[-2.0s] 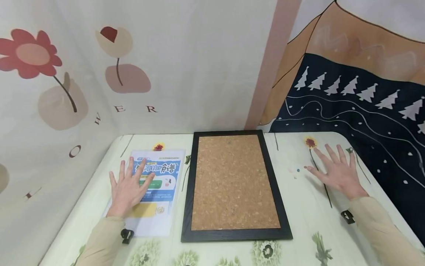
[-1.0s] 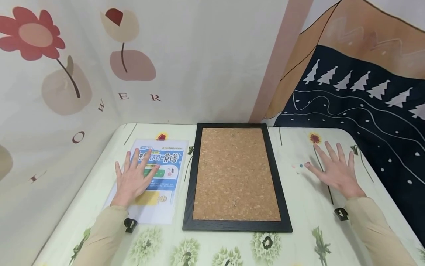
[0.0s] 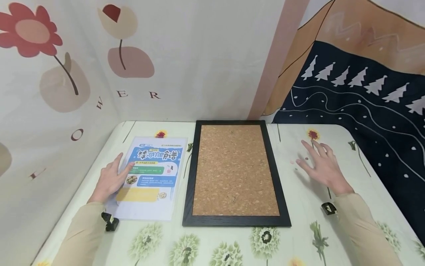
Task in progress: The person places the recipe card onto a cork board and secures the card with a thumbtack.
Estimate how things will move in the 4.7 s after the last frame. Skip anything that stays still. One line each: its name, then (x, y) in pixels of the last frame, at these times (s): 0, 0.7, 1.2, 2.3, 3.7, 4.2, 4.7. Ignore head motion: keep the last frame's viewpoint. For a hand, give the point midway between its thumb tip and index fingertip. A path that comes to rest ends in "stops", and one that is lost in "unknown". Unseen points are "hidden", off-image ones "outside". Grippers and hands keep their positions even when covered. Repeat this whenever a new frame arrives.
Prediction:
laminated recipe card: (151, 177) (152, 175) (147, 171) (168, 157) (211, 160) (223, 161) (230, 163)
white thumbtack: (292, 162) (292, 162) (292, 159) (290, 160) (275, 147) (263, 139) (254, 135)
left hand: (119, 158) (119, 162) (111, 154) (128, 141) (174, 146) (186, 148) (195, 150)
right hand: (295, 150) (289, 153) (287, 159) (285, 160) (269, 144) (258, 137) (250, 134)

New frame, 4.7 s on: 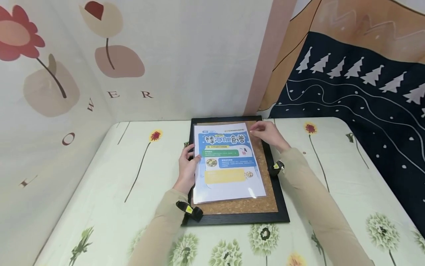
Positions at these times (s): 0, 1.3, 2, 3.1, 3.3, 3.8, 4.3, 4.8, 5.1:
white thumbtack: (250, 132) (234, 130) (225, 127) stops
left hand: (190, 150) (196, 154) (195, 155) (195, 160) stops
right hand: (245, 130) (228, 129) (219, 127) stops

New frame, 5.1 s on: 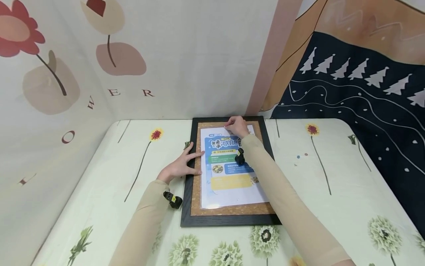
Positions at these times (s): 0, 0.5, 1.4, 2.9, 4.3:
right hand: (220, 126) (220, 127) (219, 125) (221, 125) (234, 142)

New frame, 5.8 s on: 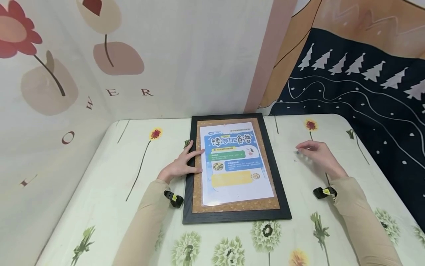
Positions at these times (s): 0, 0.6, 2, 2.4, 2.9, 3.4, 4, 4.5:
blue thumbtack: (297, 151) (298, 152) (288, 145) (280, 142) (269, 141) (253, 142) (234, 150) (222, 155)
right hand: (293, 148) (294, 149) (284, 144) (275, 142) (264, 140) (248, 143) (229, 152) (216, 156)

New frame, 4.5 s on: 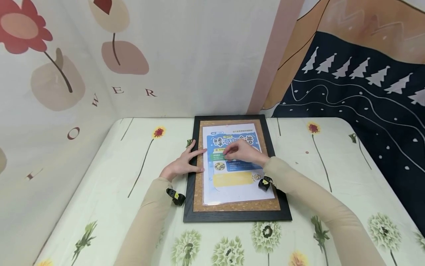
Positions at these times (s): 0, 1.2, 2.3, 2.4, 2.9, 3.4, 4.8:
blue thumbtack: (224, 155) (203, 158) stops
right hand: (218, 156) (197, 160) (198, 158) (199, 159) (198, 158) (198, 159) (208, 155)

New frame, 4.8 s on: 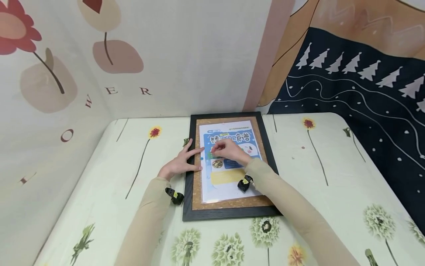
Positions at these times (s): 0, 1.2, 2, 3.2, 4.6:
pink thumbtack: (303, 148) (303, 148) hidden (303, 147) (294, 140)
right hand: (206, 153) (250, 141) (276, 140) (299, 145) (292, 138)

